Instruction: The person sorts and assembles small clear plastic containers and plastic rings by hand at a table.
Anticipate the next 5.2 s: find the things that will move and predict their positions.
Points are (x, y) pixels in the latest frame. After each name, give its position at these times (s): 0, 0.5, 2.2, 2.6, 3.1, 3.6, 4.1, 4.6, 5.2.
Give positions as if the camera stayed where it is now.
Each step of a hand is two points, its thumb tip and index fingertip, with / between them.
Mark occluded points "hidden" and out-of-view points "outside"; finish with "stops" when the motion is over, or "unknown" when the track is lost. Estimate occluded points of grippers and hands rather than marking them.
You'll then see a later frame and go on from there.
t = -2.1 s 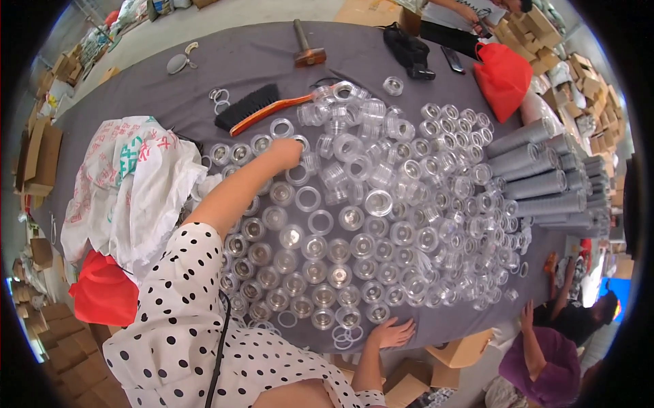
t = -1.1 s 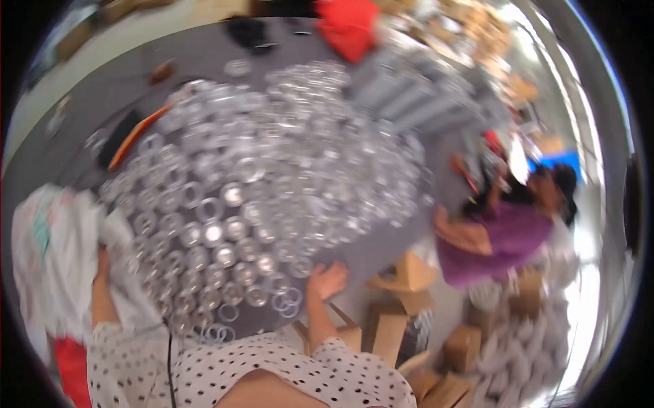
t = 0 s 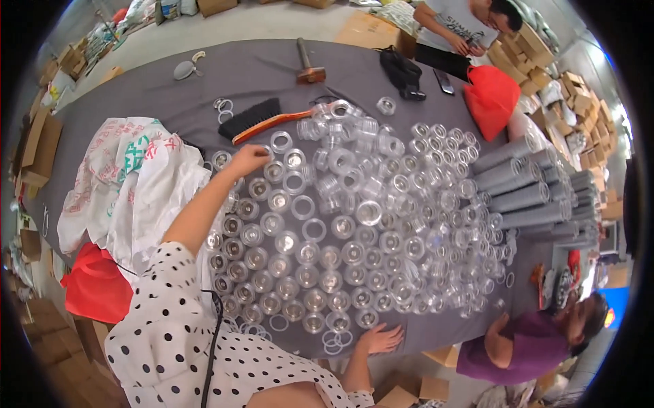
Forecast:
shiny metal disc: (266, 154) (280, 141) stops
shiny metal disc: hidden hidden (236, 206) (302, 203) stops
left hand: (270, 160)/(269, 160) (278, 150)/(281, 143) (235, 213)/(235, 207) (298, 196)/(297, 190) (292, 219)/(298, 211) (294, 218)/(296, 212) (191, 222)/(184, 219) (230, 241)/(222, 229) (319, 234)/(316, 215)

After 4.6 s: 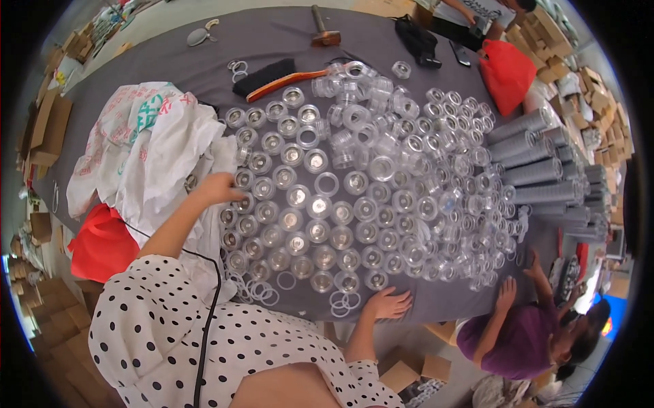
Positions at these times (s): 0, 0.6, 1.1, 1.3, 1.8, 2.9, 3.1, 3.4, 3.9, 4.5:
clear plastic threaded ring: hidden hidden hidden hidden (322, 129) (322, 129) (322, 129) (322, 129) (320, 127) (306, 271)
left hand: (240, 196)/(232, 185) (331, 190)/(328, 171) (322, 197)/(325, 189) (324, 196)/(323, 189) (205, 178)/(202, 174) (300, 153)/(299, 150) (299, 154)/(300, 150) (305, 153)/(302, 146) (320, 123)/(306, 112) (299, 260)/(306, 255)

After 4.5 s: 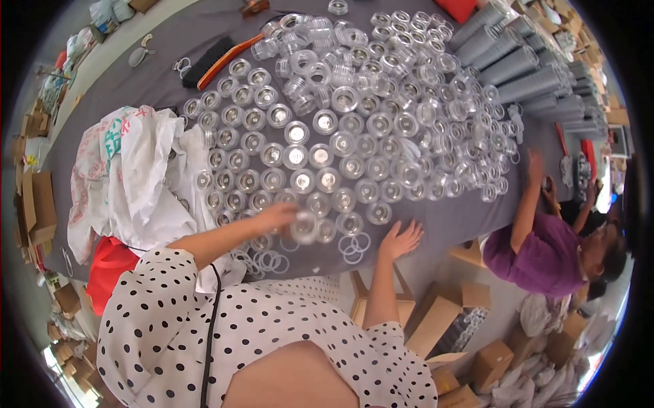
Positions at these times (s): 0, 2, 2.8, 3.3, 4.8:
shiny metal disc: hidden (287, 251) (303, 248) (306, 248) (303, 230)
left hand: (293, 217)/(301, 211) (285, 258)/(288, 246) (284, 265)/(303, 251) (295, 262)/(305, 256) (342, 231)/(366, 203)
right hand: (398, 223)/(415, 222) (379, 233)/(395, 229) (378, 234)/(394, 230) (379, 234)/(396, 229) (366, 230)/(405, 213)

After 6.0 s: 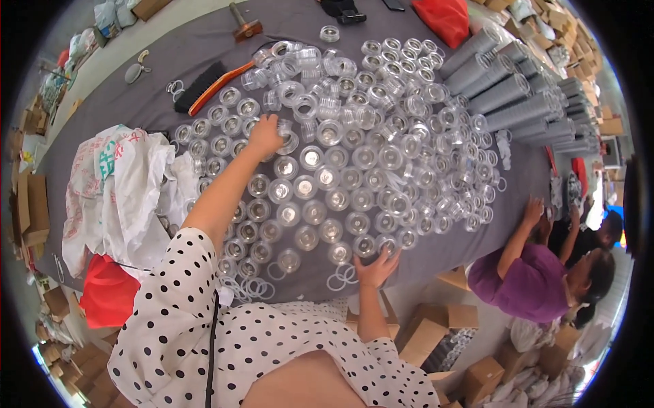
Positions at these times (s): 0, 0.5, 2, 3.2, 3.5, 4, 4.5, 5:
clear plastic threaded ring: (286, 142) (275, 233) (299, 253) (289, 247) stops
clear plastic threaded ring: (280, 128) (280, 237) (315, 272) (301, 271) stops
shiny metal disc: hidden hidden hidden hidden hidden (263, 257) (289, 245) (290, 246)
left hand: (281, 140)/(277, 118) (270, 230)/(274, 210) (300, 249)/(299, 231) (211, 234)/(207, 226) (181, 233)/(177, 221) (272, 261)/(276, 248) (280, 258)/(293, 245) (280, 265)/(296, 248)
right hand: (356, 256)/(386, 246) (353, 267)/(369, 261) (312, 274)/(334, 261) (300, 278)/(322, 262) (312, 287)/(331, 273) (303, 290)/(318, 274) (305, 294)/(316, 277) (304, 297)/(313, 280)

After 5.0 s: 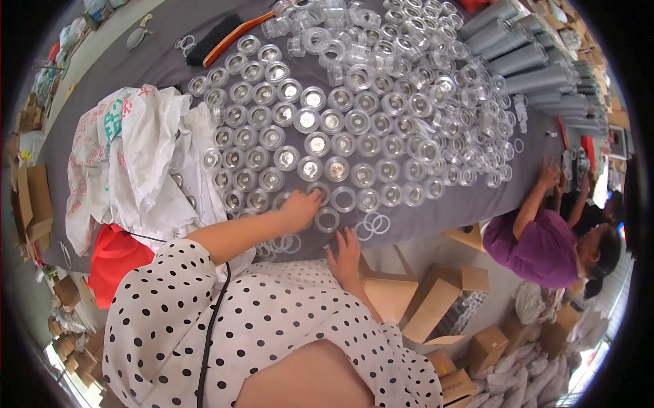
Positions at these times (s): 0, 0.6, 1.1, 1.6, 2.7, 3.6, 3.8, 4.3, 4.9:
shiny metal disc: hidden hidden hidden (330, 203) (341, 196) stops
shiny metal disc: hidden hidden hidden hidden hidden (239, 186) (325, 223) (328, 218) (328, 217)
left hand: (304, 217)/(320, 198) (220, 175)/(217, 172) (183, 185)/(182, 178) (326, 214)/(332, 199) (330, 217)/(342, 199) (234, 191)/(227, 182) (313, 231)/(320, 221) (312, 235)/(329, 222) (322, 240)/(328, 225)

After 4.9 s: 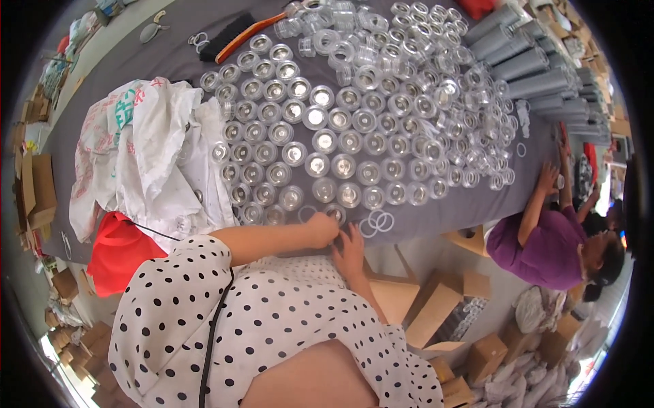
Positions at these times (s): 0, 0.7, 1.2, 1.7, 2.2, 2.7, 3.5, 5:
clear plastic threaded ring: (344, 74) (343, 72) (312, 123) (312, 230) stops
shiny metal disc: hidden hidden hidden hidden hidden (199, 192) (312, 232) (318, 232)
left hand: (326, 239)/(333, 223) (342, 89)/(355, 71) (307, 143)/(305, 131) (300, 241)/(306, 233) (197, 207)/(190, 188) (206, 198)/(200, 185) (301, 245)/(318, 240) (205, 182)/(197, 169)

